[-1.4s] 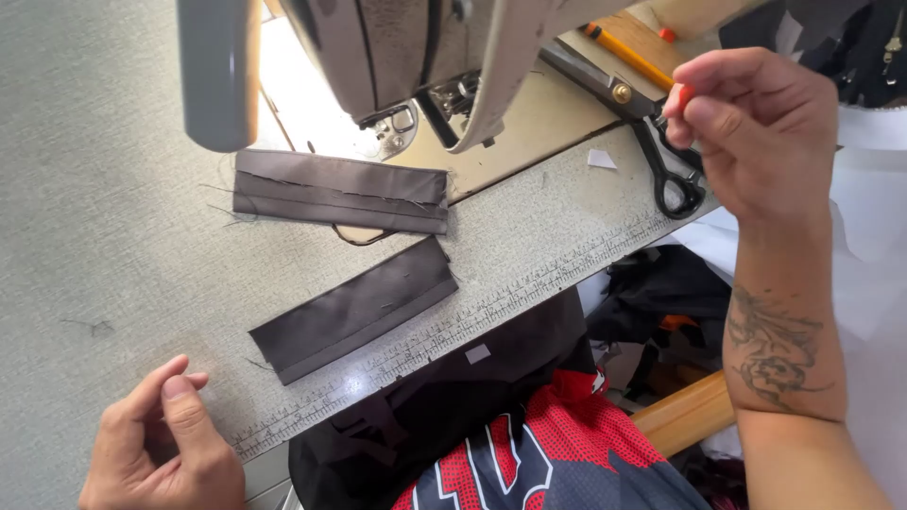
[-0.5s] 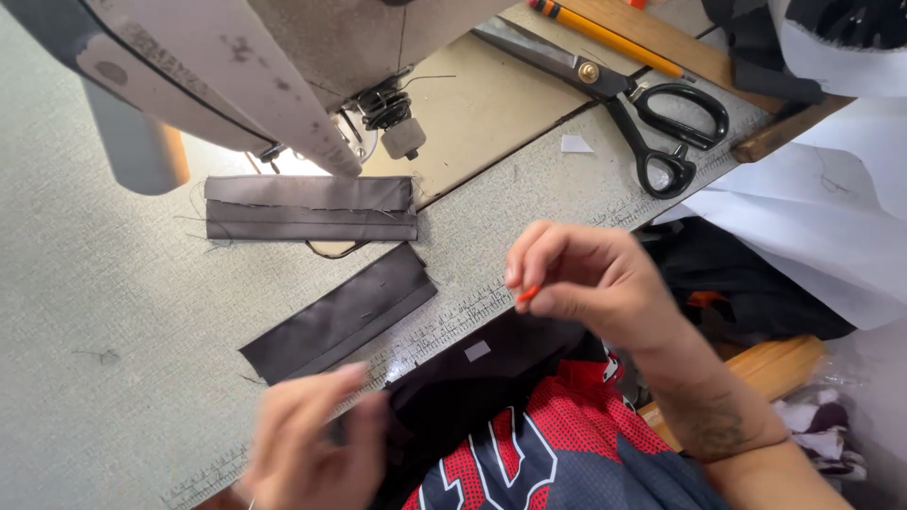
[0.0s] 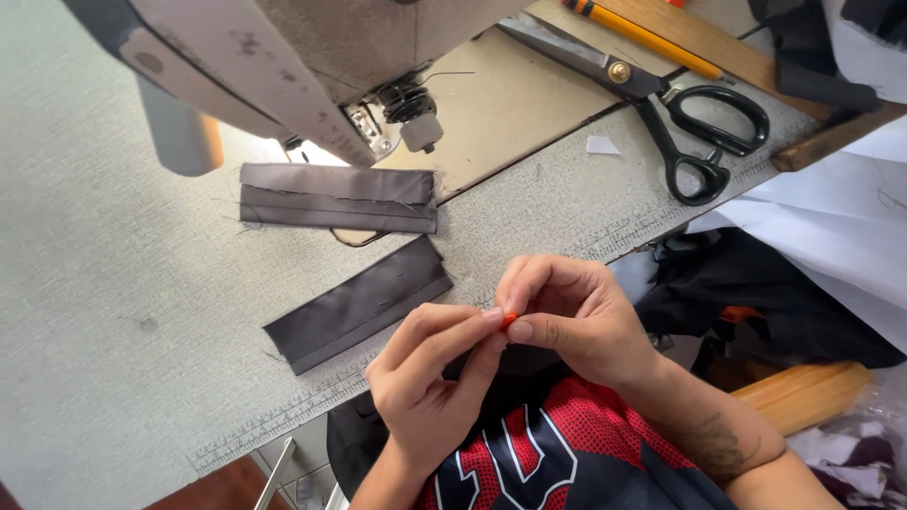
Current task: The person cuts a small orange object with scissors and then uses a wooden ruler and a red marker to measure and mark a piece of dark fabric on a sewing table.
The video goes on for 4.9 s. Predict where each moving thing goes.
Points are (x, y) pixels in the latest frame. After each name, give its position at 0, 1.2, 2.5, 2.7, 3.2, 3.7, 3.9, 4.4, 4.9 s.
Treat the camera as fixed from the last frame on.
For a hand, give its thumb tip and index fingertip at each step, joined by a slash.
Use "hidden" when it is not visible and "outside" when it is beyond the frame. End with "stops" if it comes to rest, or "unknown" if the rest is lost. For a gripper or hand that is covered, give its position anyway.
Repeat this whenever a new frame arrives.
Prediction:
small orange chalk piece: (509, 320) (421, 310) (438, 374) (419, 372) (386, 320) (380, 354) (391, 353) (411, 346) (453, 351)
large black tailor scissors: (631, 79) (606, 291) (550, 328) (545, 358) (534, 355) (582, 319) (591, 312) (603, 327) (638, 396)
left hand: (499, 328)/(495, 320) (428, 318)/(418, 304) (443, 381)/(434, 378) (426, 379)/(416, 371) (391, 328)/(381, 319) (407, 364)/(370, 380) (407, 369)/(387, 376) (411, 359)/(401, 345) (447, 361)/(447, 339)
right hand: (511, 329)/(517, 317) (594, 324)/(577, 298) (522, 385)/(497, 339) (553, 397)/(503, 335) (555, 319)/(508, 403) (607, 344)/(592, 341) (599, 347)/(576, 326) (581, 350)/(581, 302) (613, 399)/(605, 350)

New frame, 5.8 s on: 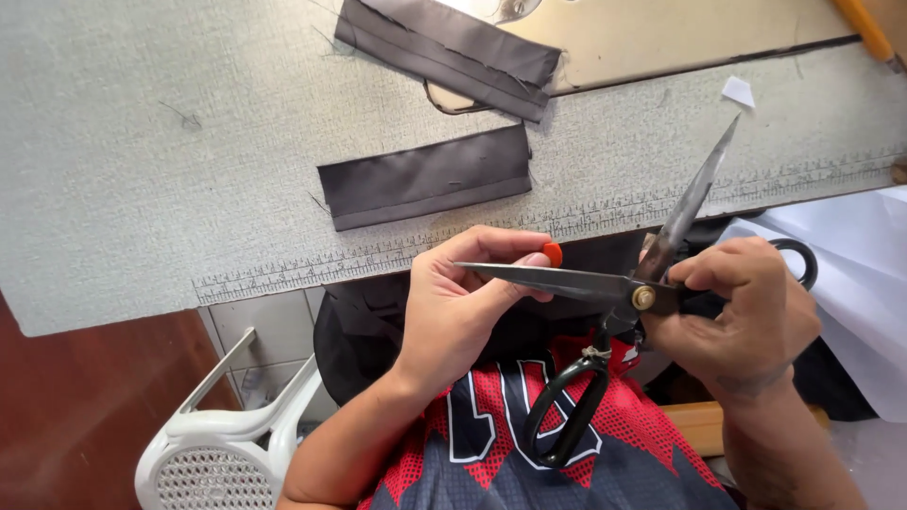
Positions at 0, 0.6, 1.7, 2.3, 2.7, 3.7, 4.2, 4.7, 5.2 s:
small orange chalk piece: (553, 255) (559, 250) (556, 273) (546, 275) (541, 275) (526, 267) (553, 276) (539, 264) (549, 261)
large black tailor scissors: (641, 296) (638, 285) (635, 303) (628, 306) (623, 309) (628, 312) (621, 301) (616, 296) (619, 292)
left hand: (541, 262)/(549, 244) (546, 263)/(549, 245) (545, 301)/(545, 270) (536, 302)/(531, 276) (531, 303)/(524, 279) (513, 273)/(508, 255) (537, 302)/(551, 268) (538, 287)/(534, 254) (545, 279)/(540, 253)
right hand: (651, 273)/(699, 280) (673, 234)/(690, 285) (621, 248)/(667, 286) (620, 248)/(654, 285) (617, 256)/(637, 282) (624, 267)/(653, 309) (578, 271)/(654, 298) (623, 239)/(657, 293) (624, 241)/(651, 290)

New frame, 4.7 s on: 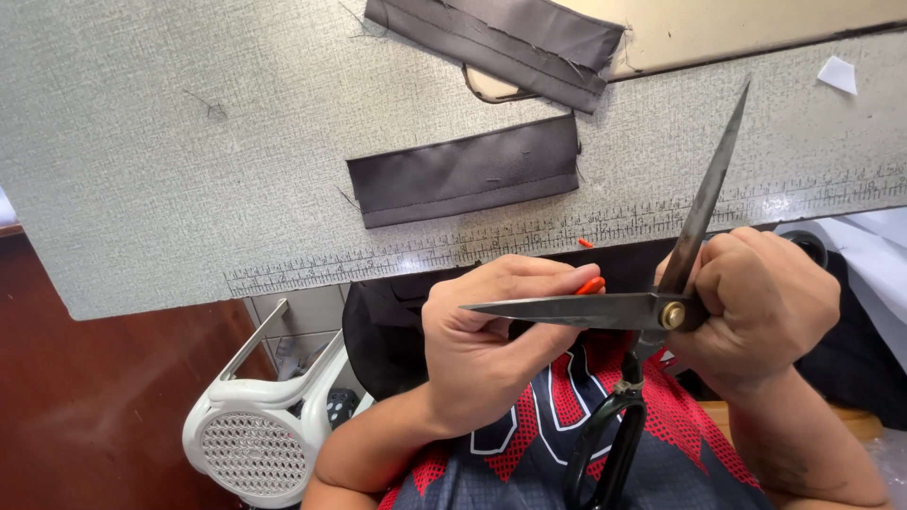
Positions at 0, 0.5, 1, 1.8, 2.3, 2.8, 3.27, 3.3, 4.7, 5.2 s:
small orange chalk piece: (591, 286) (603, 285) (605, 288) (610, 291) (612, 313) (610, 330) (594, 332) (594, 331) (592, 323) (603, 311)
large black tailor scissors: (670, 313) (676, 312) (676, 310) (676, 310) (665, 326) (663, 338) (651, 340) (650, 339) (649, 329) (659, 319)
left hand: (588, 310)/(586, 275) (597, 303)/(594, 277) (597, 302)/(595, 278) (600, 307)/(596, 286) (611, 335)/(604, 311) (607, 344)/(592, 344) (593, 343)/(574, 339) (593, 343)/(573, 338) (588, 339)/(572, 331) (585, 330)/(587, 324)
right hand: (684, 249)/(720, 314) (686, 255)/(714, 312) (662, 252)/(699, 307) (691, 229)/(708, 301) (620, 294)/(655, 290) (666, 289)/(690, 321) (647, 299)/(680, 320) (647, 297)/(679, 319) (675, 256)/(674, 306) (657, 271)/(679, 293)

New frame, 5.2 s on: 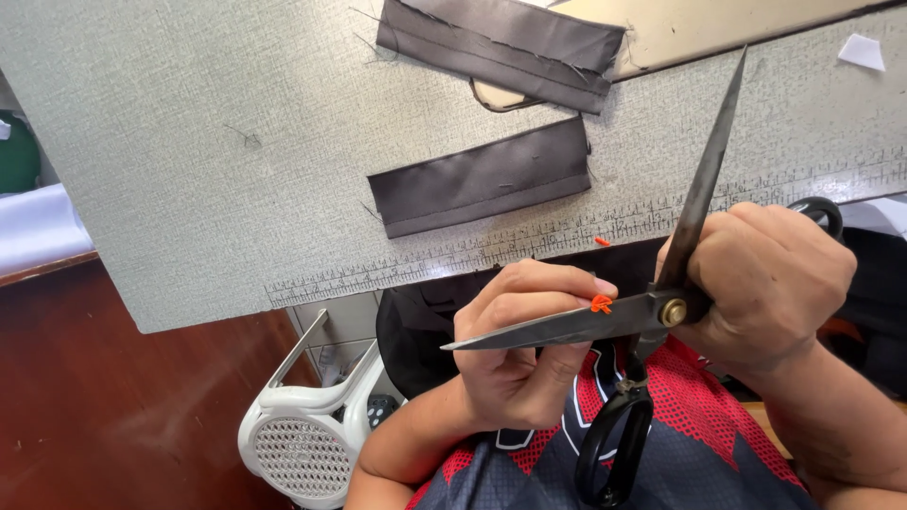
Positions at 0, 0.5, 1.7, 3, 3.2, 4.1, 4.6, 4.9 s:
small orange chalk piece: (601, 302) (603, 290) (509, 227) (509, 236) (521, 234) (523, 254) (513, 260) (512, 258)
large black tailor scissors: (670, 310) (674, 303) (763, 258) (762, 271) (761, 273) (769, 278) (710, 296) (739, 287)
left hand: (584, 321)/(587, 315) (592, 317)/(589, 291) (534, 229)/(529, 227) (494, 238)/(511, 213) (508, 243)/(525, 211) (530, 270)/(503, 254) (518, 269)/(493, 276) (524, 262)/(498, 264)
right hand: (663, 261)/(691, 283) (637, 260)/(683, 280) (752, 195)/(808, 279) (752, 209)/(802, 284) (747, 212)/(812, 285) (761, 193)/(814, 292) (718, 236)/(758, 304) (728, 213)/(773, 298)

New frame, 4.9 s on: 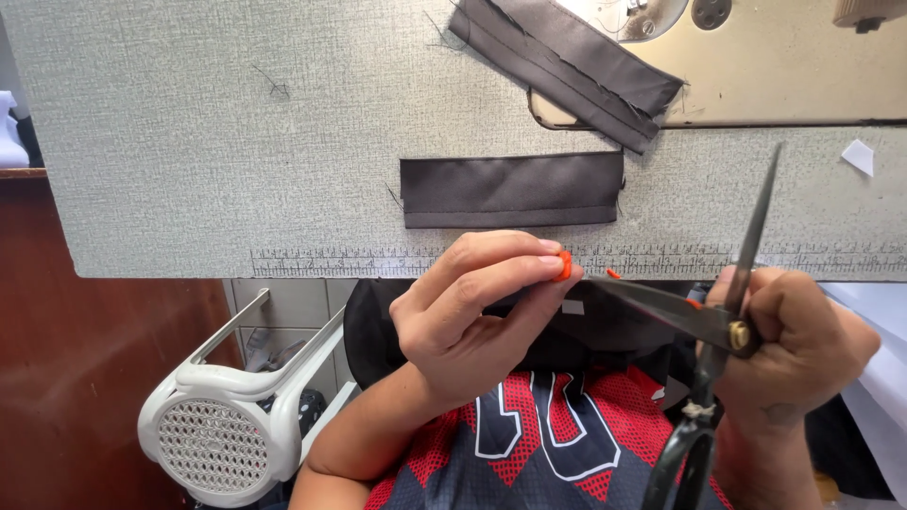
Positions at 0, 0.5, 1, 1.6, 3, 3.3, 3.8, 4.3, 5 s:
small orange chalk piece: (564, 265) (573, 276) (578, 280) hidden (603, 279) (606, 281) (604, 287) (614, 314) (602, 287)
large black tailor scissors: (733, 333) (764, 330) (746, 329) (755, 328) (715, 327) (714, 328) (708, 331) (715, 324) (700, 338)
left hand: (572, 271)/(553, 268) (573, 281)/(562, 288) (591, 306)/(568, 279) (531, 240)/(550, 220) (578, 298)/(589, 265) (583, 304)/(590, 271) (589, 313)/(590, 284) (599, 329)/(599, 313) (584, 306)/(579, 278)
right hand: (732, 265)/(764, 348) (765, 260)/(805, 351) (748, 277)/(784, 348) (755, 273)/(799, 346) (742, 276)/(766, 326) (737, 260)/(756, 313) (732, 260)/(754, 315) (738, 269)/(752, 314) (719, 277)/(737, 320)

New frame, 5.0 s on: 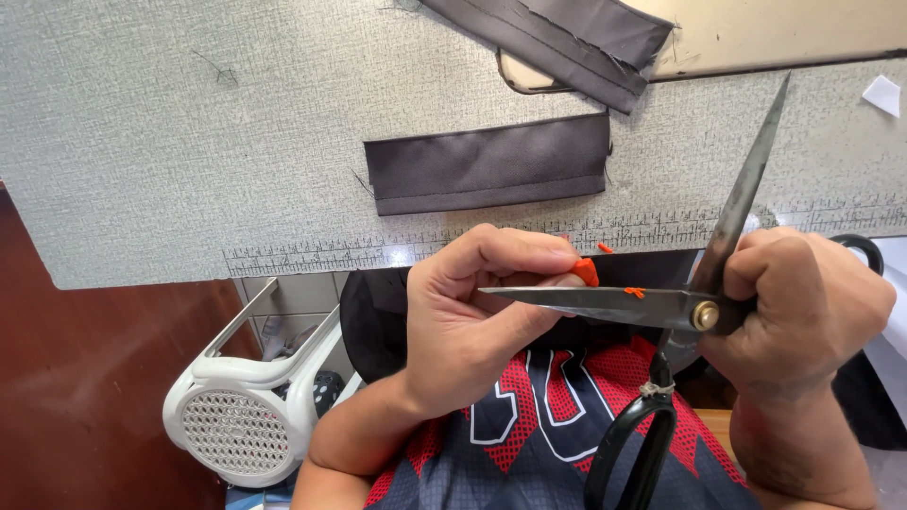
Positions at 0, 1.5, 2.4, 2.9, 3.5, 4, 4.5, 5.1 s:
small orange chalk piece: (585, 272) (589, 282) hidden hidden hidden hidden hidden (634, 306)
large black tailor scissors: (703, 313) (704, 284) (871, 296) outside outside outside outside outside
left hand: (565, 294)/(560, 263) (592, 300)/(561, 298) (737, 371)/(789, 401) (828, 476)/(823, 476) (762, 418)/(803, 444) (578, 319)/(577, 322) (597, 292)/(621, 280) (629, 305)/(626, 303)
right hand: (724, 246)/(744, 292) (701, 236)/(744, 278) (838, 323)/outside (893, 369)/(906, 329) (897, 320)/(899, 283) outside outside (897, 34)/outside

